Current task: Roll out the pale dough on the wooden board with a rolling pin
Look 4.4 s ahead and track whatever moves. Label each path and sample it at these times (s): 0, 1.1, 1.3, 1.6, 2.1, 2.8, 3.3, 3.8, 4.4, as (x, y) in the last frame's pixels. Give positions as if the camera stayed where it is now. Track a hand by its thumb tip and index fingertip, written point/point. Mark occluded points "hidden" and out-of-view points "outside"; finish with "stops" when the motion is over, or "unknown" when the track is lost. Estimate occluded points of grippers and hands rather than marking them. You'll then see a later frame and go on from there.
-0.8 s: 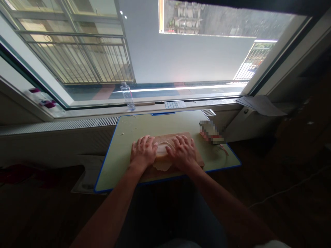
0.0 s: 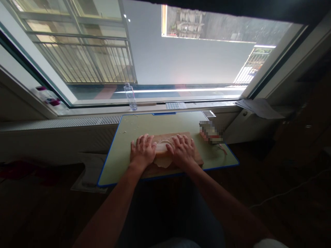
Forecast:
wooden rolling pin: (162, 155) (162, 149) (163, 149) (162, 154) (164, 155) (164, 144) (163, 151) (161, 145) (162, 143)
pale dough: (163, 154) (163, 154) (163, 154) (165, 164) (165, 166) (163, 154) stops
wooden cutting board: (167, 154) (167, 154) (167, 154) (168, 165) (169, 165) (166, 153) stops
left hand: (155, 143)/(154, 137) (156, 135)/(154, 137) (156, 137)/(154, 139) (154, 139)/(152, 142) (155, 144)/(156, 145) (156, 133)/(156, 134) (151, 143)/(153, 138) (152, 133)/(152, 132) (152, 127)/(153, 128)
right hand: (168, 144)/(172, 138) (165, 136)/(171, 136) (165, 138)/(171, 137) (164, 142)/(170, 140) (168, 147)/(174, 139) (167, 138)/(172, 134) (170, 141)/(170, 136) (165, 134)/(169, 130) (166, 128)/(170, 126)

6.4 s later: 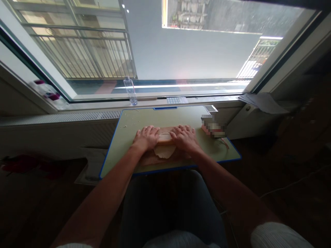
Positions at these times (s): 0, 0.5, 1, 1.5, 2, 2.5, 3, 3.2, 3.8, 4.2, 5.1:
wooden rolling pin: (165, 143) (164, 139) (165, 142) (167, 149) (167, 150) (165, 146) (165, 148) (165, 149) (167, 154) (168, 157) (165, 148)
left hand: (158, 134)/(158, 128) (157, 127)/(156, 123) (158, 132)/(157, 127) (159, 142)/(158, 134) (160, 146)/(159, 136) (161, 132)/(159, 127) (162, 135)/(161, 129) (162, 137)/(161, 129) (164, 143)/(162, 134) (164, 150)/(162, 139) (164, 133)/(161, 127)
right hand: (171, 132)/(174, 128) (168, 125)/(171, 122) (170, 129)/(175, 124) (175, 140)/(179, 133) (172, 141)/(175, 133) (167, 130)/(171, 130) (167, 132)/(172, 125) (168, 133)/(173, 125) (171, 141)/(175, 129) (174, 148)/(175, 135) (170, 132)/(175, 124)

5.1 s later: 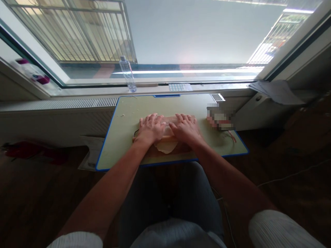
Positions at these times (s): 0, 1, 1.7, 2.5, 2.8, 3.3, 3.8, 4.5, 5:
wooden rolling pin: (166, 139) (166, 140) (165, 138) (164, 132) (163, 133) (164, 132) (164, 129) stops
left hand: (165, 123)/(162, 117) (161, 124)/(160, 120) (156, 128)/(155, 121) (158, 120)/(156, 117) (158, 121)/(156, 119) (156, 115)/(154, 119) (154, 109)/(152, 114) (153, 106)/(152, 111) (154, 109)/(153, 112)
right hand: (171, 123)/(177, 114) (172, 126)/(175, 120) (169, 127)/(174, 120) (167, 118)/(172, 118) (166, 119)/(173, 119) (166, 114)/(173, 118) (165, 110)/(173, 115) (166, 107)/(172, 111) (167, 108)/(173, 112)

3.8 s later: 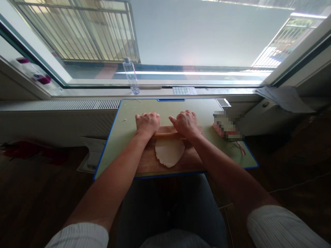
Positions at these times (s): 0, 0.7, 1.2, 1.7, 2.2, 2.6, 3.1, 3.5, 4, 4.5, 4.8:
wooden rolling pin: (167, 136) (167, 133) (168, 135) (169, 139) (169, 146) (171, 157) (169, 148) (168, 139) (168, 135) (168, 140) (170, 150)
left hand: (158, 115)/(155, 119) (157, 111)/(155, 115) (158, 114)/(157, 117) (160, 124)/(159, 120) (161, 136)/(160, 128) (162, 154)/(159, 140) (161, 140)/(158, 130) (162, 126)/(158, 119) (161, 117)/(159, 112) (163, 126)/(160, 120) (163, 138)/(161, 129)
right hand: (170, 116)/(177, 121) (170, 112)/(176, 117) (172, 114)/(177, 118) (175, 121)/(179, 118) (178, 134)/(182, 125) (179, 153)/(184, 141) (177, 139)/(183, 128) (172, 125)/(180, 120) (172, 116)/(180, 114) (175, 126)/(181, 120) (177, 139)/(183, 128)

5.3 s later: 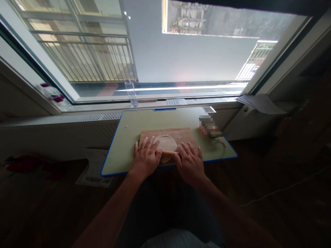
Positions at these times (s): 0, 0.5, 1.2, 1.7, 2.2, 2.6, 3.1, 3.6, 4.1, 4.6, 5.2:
wooden rolling pin: (168, 154) (168, 145) (169, 140) (169, 148) (169, 151) (168, 144) (168, 138) (169, 136) (169, 139) (169, 147) (164, 144)
left hand: (160, 149)/(160, 139) (165, 135)/(165, 128) (168, 128)/(166, 123) (165, 138)/(164, 131) (163, 143)/(162, 134) (166, 133)/(164, 127) (164, 124)/(162, 123) (163, 119)/(161, 119) (165, 124)/(162, 123) (163, 141)/(160, 135) (154, 138)/(154, 132)
right hand: (175, 154)/(177, 146) (177, 137)/(181, 131) (178, 131)/(182, 126) (176, 142)/(182, 135) (174, 147)/(180, 139) (175, 134)/(179, 129) (175, 124)/(180, 123) (176, 118)/(180, 119) (175, 125)/(180, 124) (175, 141)/(179, 135) (170, 136)/(173, 131)

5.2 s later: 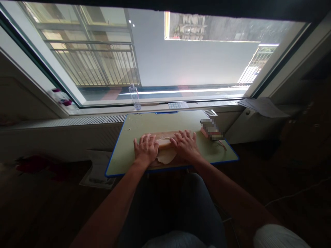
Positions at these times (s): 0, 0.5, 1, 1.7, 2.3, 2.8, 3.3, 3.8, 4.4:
wooden rolling pin: (165, 147) (164, 144) (164, 141) (164, 143) (169, 154) (169, 155) (169, 148) stops
left hand: (157, 141)/(156, 135) (157, 136)/(155, 131) (156, 130)/(155, 127) (157, 133)/(156, 129) (160, 151)/(161, 144) (164, 145)/(165, 137) (167, 138)/(167, 133) stops
right hand: (171, 139)/(175, 134) (169, 134)/(173, 130) (167, 128)/(172, 125) (169, 132)/(174, 128) (176, 148)/(177, 146) (176, 151)/(177, 144) (175, 142)/(178, 135) (174, 144)/(176, 138) (172, 146)/(174, 140)

